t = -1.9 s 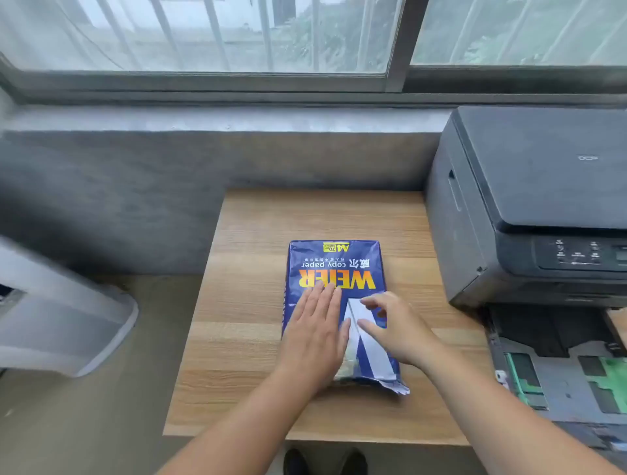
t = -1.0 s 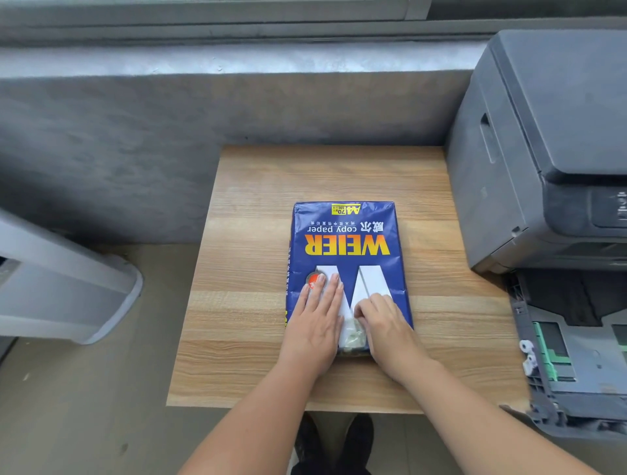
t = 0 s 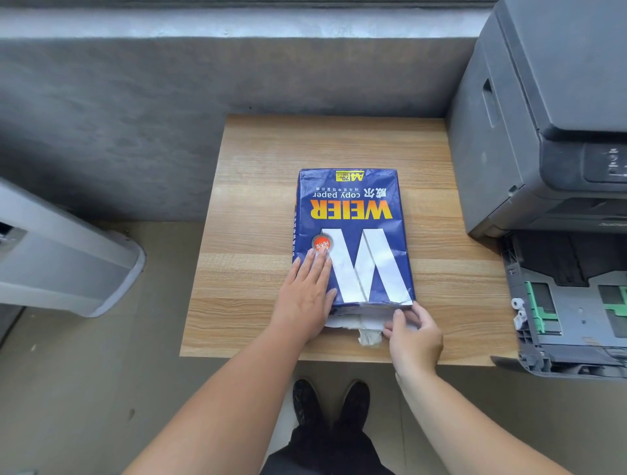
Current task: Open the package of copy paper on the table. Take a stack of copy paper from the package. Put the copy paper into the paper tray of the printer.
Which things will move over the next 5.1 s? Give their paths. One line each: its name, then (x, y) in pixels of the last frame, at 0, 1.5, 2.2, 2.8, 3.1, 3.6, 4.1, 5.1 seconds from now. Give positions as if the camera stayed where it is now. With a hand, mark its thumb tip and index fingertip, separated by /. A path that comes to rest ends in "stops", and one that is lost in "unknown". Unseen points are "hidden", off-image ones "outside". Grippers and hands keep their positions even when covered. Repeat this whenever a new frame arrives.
stack of white paper: hidden hidden (398, 312) (364, 332) (360, 343) (364, 352) outside outside
left hand: (334, 287)/(326, 254) (331, 299)/(326, 263) (316, 301)/(315, 272) (309, 308)/(298, 302) (315, 320)/(284, 313) (314, 339)/(315, 327) (327, 469)/(328, 434) (595, 341)/(562, 306)
right hand: (401, 311)/(412, 301) (401, 311)/(407, 309) (399, 313)/(406, 314) (391, 310)/(389, 316) (397, 335)/(390, 330) (411, 332)/(406, 316) (472, 460)/(451, 422) outside

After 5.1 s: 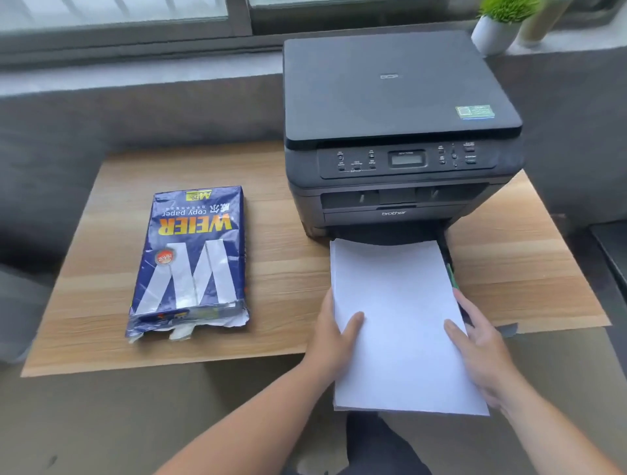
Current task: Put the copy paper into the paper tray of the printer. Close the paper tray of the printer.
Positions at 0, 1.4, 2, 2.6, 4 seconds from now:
stack of white paper: (400, 323) (406, 282) (395, 265) stops
left hand: (361, 313)/(346, 287) (369, 306)/(352, 320) (365, 308)/(360, 320) (352, 297)/(346, 295) (386, 377)/(383, 363)
right hand: (448, 324)/(450, 291) (444, 281)/(450, 273) (424, 254)/(432, 244) (452, 294)/(455, 292) (447, 369)/(440, 356)

